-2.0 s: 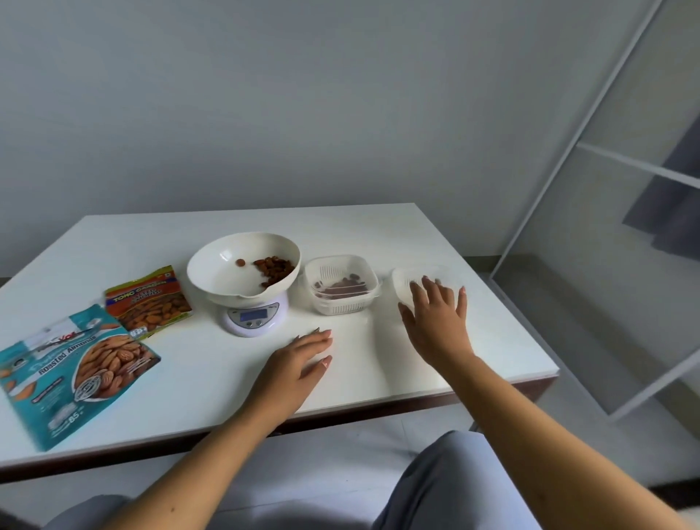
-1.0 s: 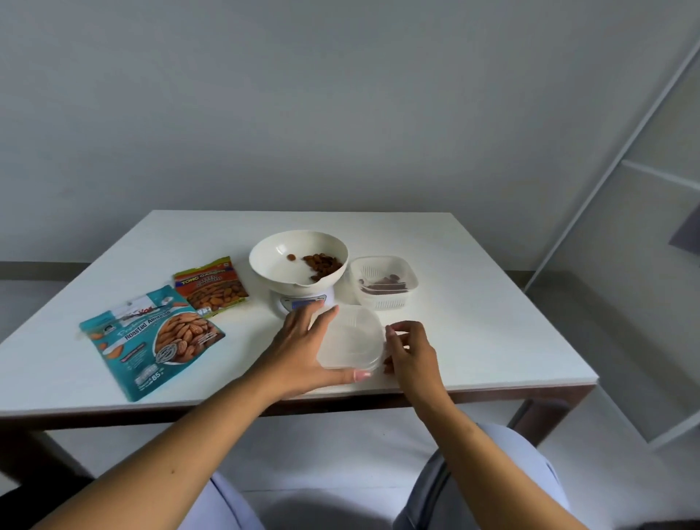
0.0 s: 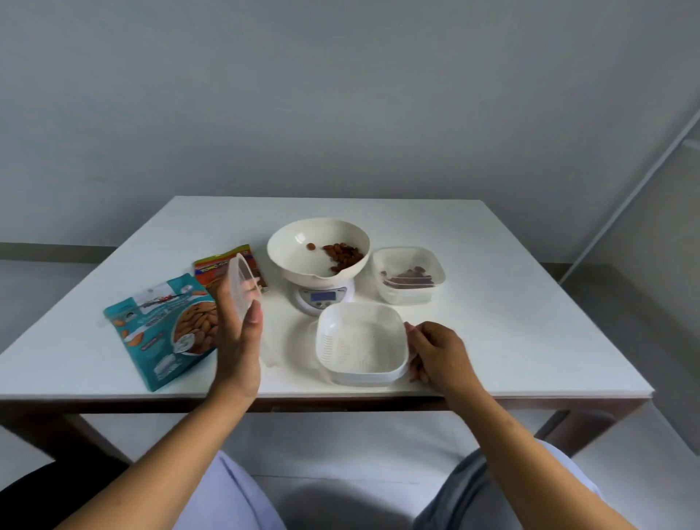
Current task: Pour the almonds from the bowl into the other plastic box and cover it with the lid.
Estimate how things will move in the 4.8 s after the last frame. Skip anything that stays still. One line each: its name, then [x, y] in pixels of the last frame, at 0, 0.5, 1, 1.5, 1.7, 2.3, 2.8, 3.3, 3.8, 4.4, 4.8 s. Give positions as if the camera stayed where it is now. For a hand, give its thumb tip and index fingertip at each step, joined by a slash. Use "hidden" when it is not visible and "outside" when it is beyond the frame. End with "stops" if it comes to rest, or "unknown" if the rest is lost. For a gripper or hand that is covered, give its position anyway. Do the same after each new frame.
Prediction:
translucent plastic box: [362, 345] [364, 345] [364, 345] [364, 345] [364, 345] [364, 345] [364, 345] [364, 345] [370, 356] [381, 351] [415, 344]
clear plastic lid: [248, 304] [245, 308] [235, 301] [238, 306] [242, 308] [238, 306] [240, 301] [256, 306] [362, 334] [382, 336] [418, 335]
white bowl: [318, 251] [318, 251] [319, 243] [354, 249] [358, 255] [348, 228] [320, 252] stops
portion of almonds: [342, 256] [342, 256] [343, 250] [367, 295] [361, 307] [369, 353] [369, 353] [369, 353] [369, 353] [369, 353] [410, 350]
left hand: [260, 296]/[241, 265] [259, 301]/[250, 284] [244, 302]/[240, 273] [247, 301]/[237, 275] [243, 299]/[235, 277] [247, 301]/[239, 276] [250, 297]/[244, 275] [284, 313]/[265, 274] [390, 385]/[373, 295] [412, 387]/[391, 293] [410, 390]/[398, 321]
right hand: [412, 324]/[414, 352] [372, 248]/[373, 269] [359, 265]/[355, 272] [397, 283]/[395, 272] [398, 285]/[404, 260] [389, 261]/[396, 236] [358, 259]/[369, 248] [411, 278]/[407, 282] [410, 325]/[413, 356] [413, 324]/[414, 353] [452, 310]/[452, 333]

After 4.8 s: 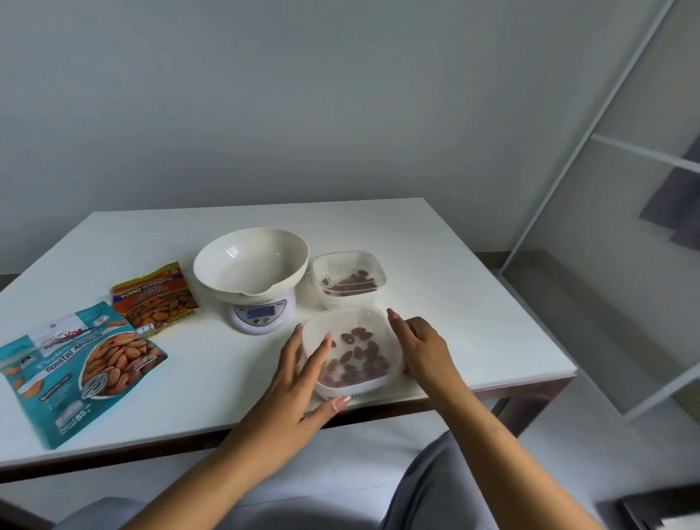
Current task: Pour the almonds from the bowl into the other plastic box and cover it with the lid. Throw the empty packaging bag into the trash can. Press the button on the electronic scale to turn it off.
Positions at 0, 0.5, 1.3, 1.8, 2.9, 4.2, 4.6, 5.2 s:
translucent plastic box: [350, 355] [440, 313] [433, 290] [440, 287] stops
clear plastic lid: [350, 346] [441, 304] [434, 280] [440, 279] stops
portion of almonds: [353, 358] [438, 315] [431, 291] [438, 288] stops
teal almond bag: [79, 369] [79, 369] [79, 369] [79, 369] [102, 326] outside outside hidden
orange almond bag: [154, 298] [154, 298] [154, 298] [154, 298] [146, 289] outside outside hidden
left hand: [347, 405]/[333, 332] [369, 303]/[361, 272] [360, 317]/[356, 282] [253, 347]/[251, 312] [88, 357]/[13, 330] outside outside [207, 343]/[205, 331]
right hand: [389, 314]/[392, 336] [461, 288]/[467, 302] [452, 264]/[471, 266] [294, 296]/[295, 280] [121, 324]/[130, 314] outside outside [273, 352]/[271, 317]

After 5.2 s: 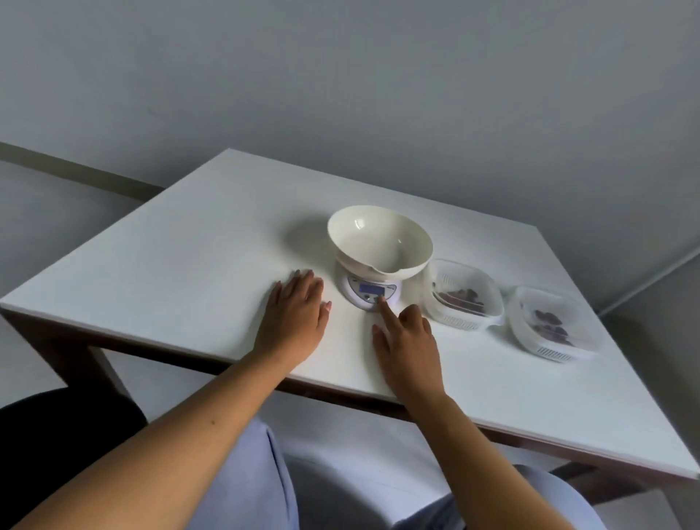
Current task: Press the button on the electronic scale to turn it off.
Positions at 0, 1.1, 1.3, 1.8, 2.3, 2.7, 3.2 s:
left hand: [326, 302]/[317, 289] [329, 299]/[337, 273] [330, 298]/[338, 272] [328, 299]/[339, 270] [335, 296]/[341, 268] [342, 295]/[343, 265] [344, 302]/[337, 272]
right hand: [380, 331]/[385, 298] [378, 321]/[371, 285] [378, 320]/[372, 289] [378, 318]/[372, 284] [382, 326]/[388, 297] [373, 311]/[401, 279] [373, 311]/[401, 287]

